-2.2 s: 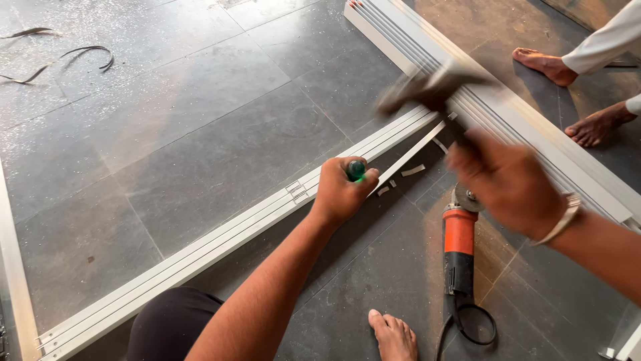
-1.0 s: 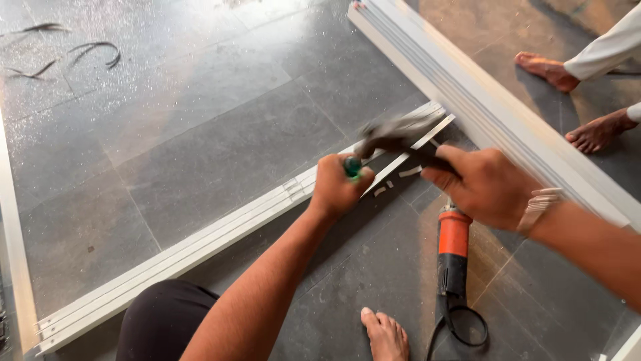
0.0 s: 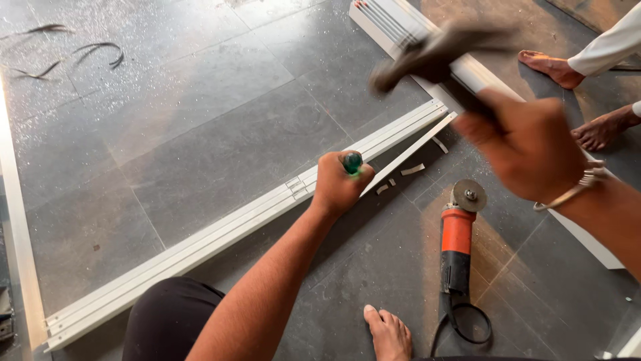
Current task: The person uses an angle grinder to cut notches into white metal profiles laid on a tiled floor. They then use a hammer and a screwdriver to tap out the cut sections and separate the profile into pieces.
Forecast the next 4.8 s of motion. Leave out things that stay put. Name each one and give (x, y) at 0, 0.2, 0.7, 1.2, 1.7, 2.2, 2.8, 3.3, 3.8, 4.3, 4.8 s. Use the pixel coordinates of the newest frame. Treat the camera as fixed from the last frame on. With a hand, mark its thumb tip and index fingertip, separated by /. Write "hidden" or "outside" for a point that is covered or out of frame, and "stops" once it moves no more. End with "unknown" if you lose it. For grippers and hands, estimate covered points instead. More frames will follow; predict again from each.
claw hammer: (456, 88) (410, 145) (419, 119) (444, 106) (472, 66) (512, 71) (408, 149) (431, 135) (437, 131) (429, 114) (408, 134)
green-handled screwdriver: (352, 165) (353, 165) (348, 164) (352, 165) (349, 165) (355, 167) (356, 175) (349, 177) (342, 182) (339, 145) (299, 174)
left hand: (364, 169)/(350, 182) (364, 168)/(350, 180) (360, 167)/(345, 179) (366, 168)/(351, 180) (362, 167)/(347, 178) (365, 171)/(352, 183) (367, 177)/(354, 190) (361, 179)/(348, 191) (356, 182)/(342, 196) (357, 142)/(348, 157) (339, 153)/(327, 161)
right hand: (466, 123)/(479, 134) (437, 143)/(441, 146) (434, 141)/(445, 130) (461, 136)/(471, 132) (469, 112)/(485, 127) (475, 112)/(474, 147) (425, 168)/(439, 163) (434, 156)/(449, 157) (441, 162)/(451, 161) (436, 140)/(454, 155) (416, 154)/(436, 165)

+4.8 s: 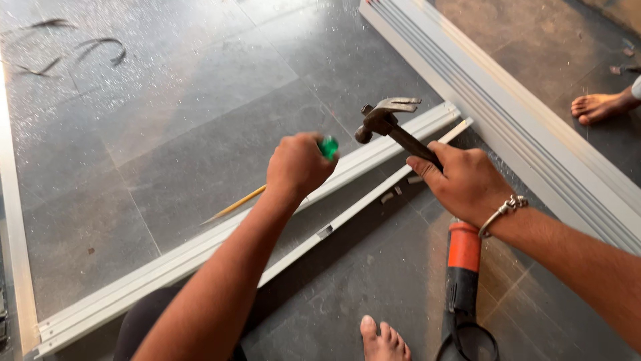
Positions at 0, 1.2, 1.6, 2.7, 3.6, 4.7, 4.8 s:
claw hammer: (404, 137) (441, 202) (450, 196) (439, 211) (454, 212) (436, 214) (438, 217)
green-handled screwdriver: (285, 175) (385, 186) (396, 192) (409, 210) (441, 174) (259, 236) (259, 239)
white metal profile: (303, 201) (303, 201) (303, 201) (303, 201) (303, 201) (320, 203) (322, 216)
left hand: (330, 155)/(317, 162) (410, 185)/(388, 204) (418, 195)/(397, 211) (428, 209)/(413, 222) (451, 179)/(440, 185) (293, 213)/(291, 209) (298, 231)/(297, 225)
right hand: (411, 161)/(433, 174) (444, 217)/(456, 235) (452, 209)/(462, 228) (438, 220)/(448, 238) (453, 220)/(461, 238) (438, 225)/(445, 242) (439, 226)/(446, 243)

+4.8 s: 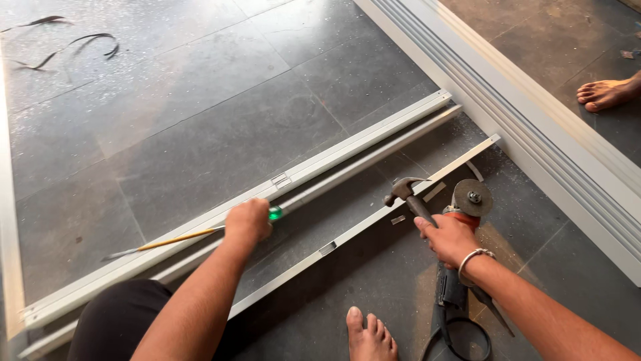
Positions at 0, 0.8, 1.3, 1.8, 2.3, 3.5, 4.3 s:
claw hammer: (418, 208) (407, 188) (409, 194) (411, 191) (413, 180) (485, 124) (436, 186)
green-handled screwdriver: (215, 230) (310, 174) (326, 174) (337, 177) (346, 179) (353, 180) (265, 252)
white metal profile: (288, 206) (335, 200) (335, 200) (335, 200) (335, 200) (335, 200) (329, 224)
left hand: (261, 222)/(262, 215) (336, 156)/(319, 182) (352, 167)/(328, 190) (362, 171)/(347, 194) (369, 174)/(356, 196) (367, 178)/(350, 196) (310, 244)/(308, 234)
right hand: (418, 218)/(426, 238) (406, 201)/(416, 223) (407, 206)/(418, 228) (410, 205)/(422, 226) (409, 195)/(421, 216) (346, 274)/(369, 266) (438, 207)/(444, 223)

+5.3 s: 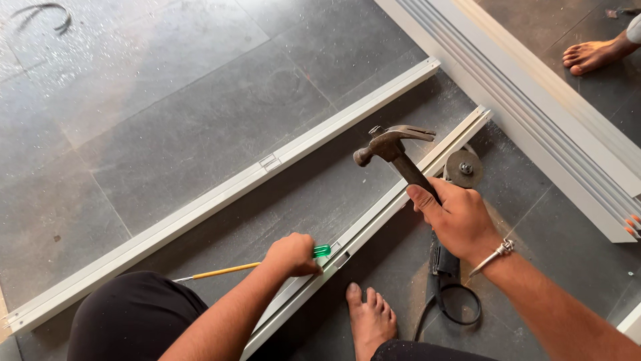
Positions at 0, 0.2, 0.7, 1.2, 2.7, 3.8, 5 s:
claw hammer: (409, 171) (400, 178) (383, 213) (397, 206) (409, 166) (532, 124) (442, 150)
green-handled screwdriver: (258, 265) (266, 267) (254, 284) (248, 274) (314, 205) (333, 200) (340, 195)
white metal profile: (335, 248) (332, 247) (331, 253) (317, 234) (329, 206) stops
left hand: (313, 270)/(307, 261) (314, 269)/(311, 265) (318, 282)/(297, 257) (295, 261)/(286, 244) (341, 202)/(316, 221) (354, 197)/(334, 215) (357, 193)/(339, 208)
right hand: (410, 187)/(420, 209) (402, 194)/(415, 214) (379, 227)/(394, 247) (391, 220)/(401, 240) (410, 200)/(440, 209) (505, 172)/(508, 184) (439, 189)/(456, 190)

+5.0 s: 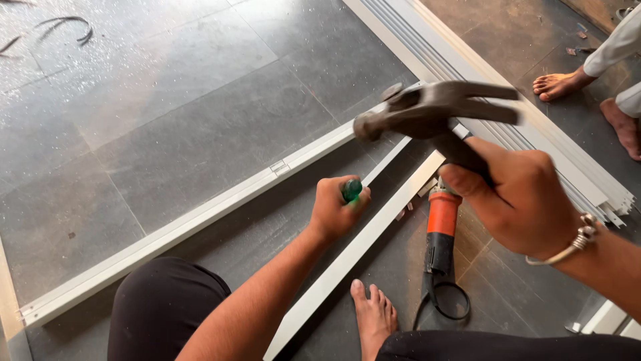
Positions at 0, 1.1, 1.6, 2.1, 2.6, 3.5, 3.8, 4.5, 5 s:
claw hammer: (451, 143) (433, 169) (427, 172) (424, 161) (443, 171) (442, 183) (444, 183) (435, 154) (424, 157)
green-handled screwdriver: (351, 192) (355, 172) (328, 184) (267, 250) (298, 268) (287, 223) (258, 250) (318, 158) (348, 167)
white metal profile: (368, 180) (368, 180) (368, 180) (328, 224) (357, 234) (343, 250) stops
white metal profile: (281, 170) (281, 170) (281, 170) (281, 170) (281, 170) (353, 211) (388, 155) stops
white metal profile: (277, 165) (277, 165) (277, 165) (277, 165) (277, 165) (319, 207) (316, 202) (327, 191) (327, 191)
left hand: (367, 190)/(349, 204) (369, 172)/(356, 184) (349, 174)/(341, 193) (321, 252)/(304, 246) (341, 250)/(338, 247) (306, 232)/(289, 226) (289, 228)/(293, 212) (344, 139)/(329, 166) (369, 164)/(362, 178)
right hand: (449, 176)/(462, 179) (433, 187)/(443, 172) (429, 189)/(441, 177) (430, 180)/(439, 168) (446, 188)/(457, 182) (448, 202)/(464, 197) (450, 202)/(464, 194) (447, 175)/(453, 166) (435, 180)/(444, 170)

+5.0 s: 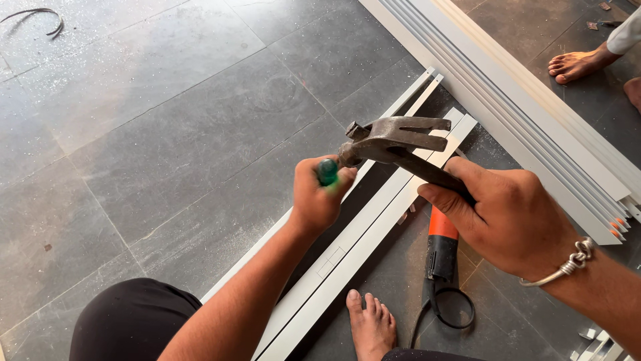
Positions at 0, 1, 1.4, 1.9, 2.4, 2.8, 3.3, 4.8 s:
claw hammer: (416, 165) (443, 153) (442, 149) (601, 103) (425, 166) (416, 152) (576, 73) (457, 114)
green-handled screwdriver: (327, 174) (353, 187) (348, 177) (352, 182) (347, 179) (345, 175) (349, 173) (344, 180)
left hand: (352, 171)/(343, 188) (372, 184)/(359, 200) (371, 173)/(355, 191) (369, 179)/(353, 199) (366, 173)/(351, 193) (363, 169)/(342, 186) (368, 169)/(348, 190) (360, 177)/(342, 193)
right hand: (428, 196)/(442, 181) (454, 181)/(482, 180) (462, 184)/(479, 175) (497, 153)/(518, 184) (445, 186)/(459, 186) (439, 186)/(458, 174) (498, 142)/(500, 161) (454, 161)/(471, 168)

